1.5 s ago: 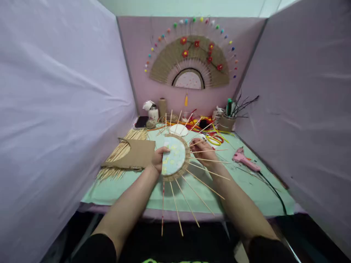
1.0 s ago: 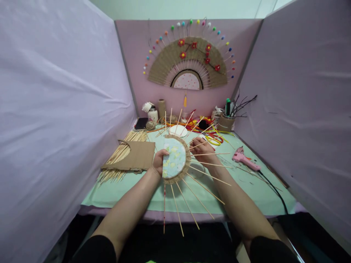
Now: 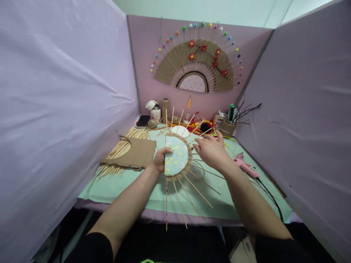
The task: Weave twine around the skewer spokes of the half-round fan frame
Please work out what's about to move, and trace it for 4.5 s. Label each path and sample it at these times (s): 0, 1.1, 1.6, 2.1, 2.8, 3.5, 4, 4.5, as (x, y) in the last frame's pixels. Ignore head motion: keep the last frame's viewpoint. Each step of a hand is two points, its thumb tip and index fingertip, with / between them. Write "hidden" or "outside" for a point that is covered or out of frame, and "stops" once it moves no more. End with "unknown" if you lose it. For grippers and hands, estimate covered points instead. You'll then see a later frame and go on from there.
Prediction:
half-round fan frame with skewer spokes: (178, 156) (177, 156) (179, 159) (179, 159) (178, 158) (179, 158) (178, 158) (171, 152)
strand of jute twine: (202, 167) (201, 167) (202, 168) (202, 168) (201, 167) (201, 168) (201, 168) (196, 162)
left hand: (172, 152)/(184, 144) (168, 150)/(183, 142) (173, 154)/(187, 148) (172, 152)/(186, 147) (171, 152)/(185, 147) (172, 153)/(186, 147) (171, 154)/(185, 147) (162, 146)/(175, 137)
right hand: (195, 143)/(195, 146) (194, 142)/(193, 146) (196, 141)/(198, 145) (193, 142)/(194, 145) (192, 136)/(192, 138) (187, 137)/(188, 141) (187, 136)/(187, 138) (207, 131)/(207, 134)

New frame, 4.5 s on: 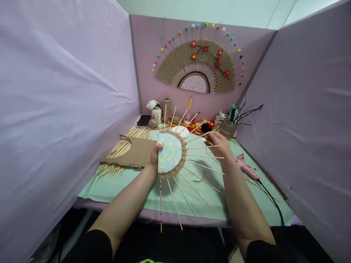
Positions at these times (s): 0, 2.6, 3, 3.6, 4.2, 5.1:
half-round fan frame with skewer spokes: (172, 153) (171, 158) (171, 157) (172, 155) (166, 153) (165, 164)
strand of jute twine: (196, 162) (189, 146) (186, 147) (184, 146) (197, 160) (197, 160)
pink hot glue gun: (246, 167) (246, 167) (246, 167) (246, 167) (243, 164) (227, 143)
left hand: (163, 147)/(176, 138) (177, 148)/(182, 147) (174, 147)/(178, 142) (174, 145)/(179, 143) (170, 141)/(174, 139) (173, 149)/(177, 143)
right hand: (208, 132)/(208, 134) (189, 143)/(187, 145) (185, 146)/(183, 148) (183, 150)/(179, 145) (241, 165)/(243, 165) (231, 147)/(216, 147)

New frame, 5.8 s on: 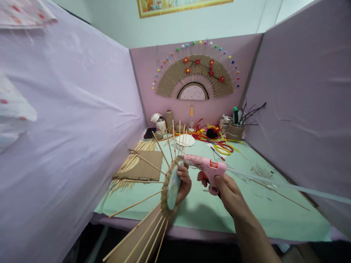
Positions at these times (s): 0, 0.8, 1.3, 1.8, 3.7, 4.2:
half-round fan frame with skewer spokes: (172, 186) (173, 186) (173, 187) (173, 187) hidden (177, 170)
pink hot glue gun: (208, 169) (207, 169) (207, 169) (207, 169) (254, 175) (254, 175)
right hand: (214, 173)/(200, 177) (211, 173)/(201, 180) (211, 173)/(201, 181) (211, 173)/(202, 181) (196, 147)/(193, 144) (194, 153)/(194, 152)

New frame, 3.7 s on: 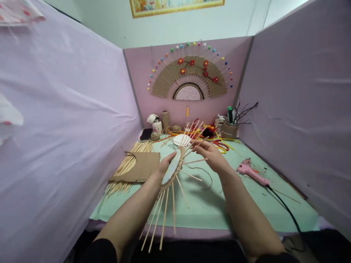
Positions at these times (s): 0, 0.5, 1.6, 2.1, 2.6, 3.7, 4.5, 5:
strand of jute twine: (201, 168) (202, 171) (199, 167) (196, 163) stops
right hand: (193, 147)/(190, 144) (191, 154)/(191, 152) (189, 154)/(189, 154) (190, 151)/(189, 153) (189, 154)/(186, 154) (189, 154)/(187, 153) (188, 155)/(187, 154) (187, 155)/(189, 154)

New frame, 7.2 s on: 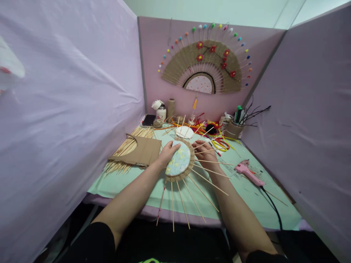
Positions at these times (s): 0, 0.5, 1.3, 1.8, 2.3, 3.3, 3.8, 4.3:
half-round fan frame with skewer spokes: (180, 159) (179, 159) (162, 146) (175, 158) (178, 166) (179, 171) (178, 170) (176, 168)
strand of jute twine: (197, 153) (198, 154) (189, 156) (203, 145) (204, 145) (188, 149) stops
left hand: (182, 144)/(180, 144) (181, 144)/(179, 144) (162, 133)/(166, 134) (176, 145)/(182, 145) (178, 152)/(188, 147) (184, 152)/(188, 152) (184, 151)/(185, 152) (183, 150)/(186, 150)
right hand: (195, 144)/(197, 142) (197, 144)/(198, 141) (205, 181)/(203, 181) (215, 131)/(216, 132) (223, 133)/(224, 131) (189, 148)/(188, 152) (186, 148)/(185, 148) (191, 151)/(188, 152)

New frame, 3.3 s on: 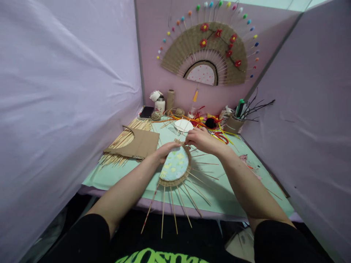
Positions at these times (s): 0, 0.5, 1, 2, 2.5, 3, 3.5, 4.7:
pink hot glue gun: (248, 164) (248, 164) (248, 164) (247, 164) (246, 164) (263, 149) (205, 150) (199, 151)
left hand: (181, 146)/(186, 146) (181, 145)/(183, 146) (181, 144)/(184, 144) (180, 142)/(178, 142) stops
right hand: (187, 141)/(186, 146) (184, 142)/(183, 142) (189, 145)/(186, 146) (225, 142)/(220, 137) (241, 167)/(244, 168) (262, 150)/(258, 149) (213, 155)/(206, 159) (208, 155)/(204, 162)

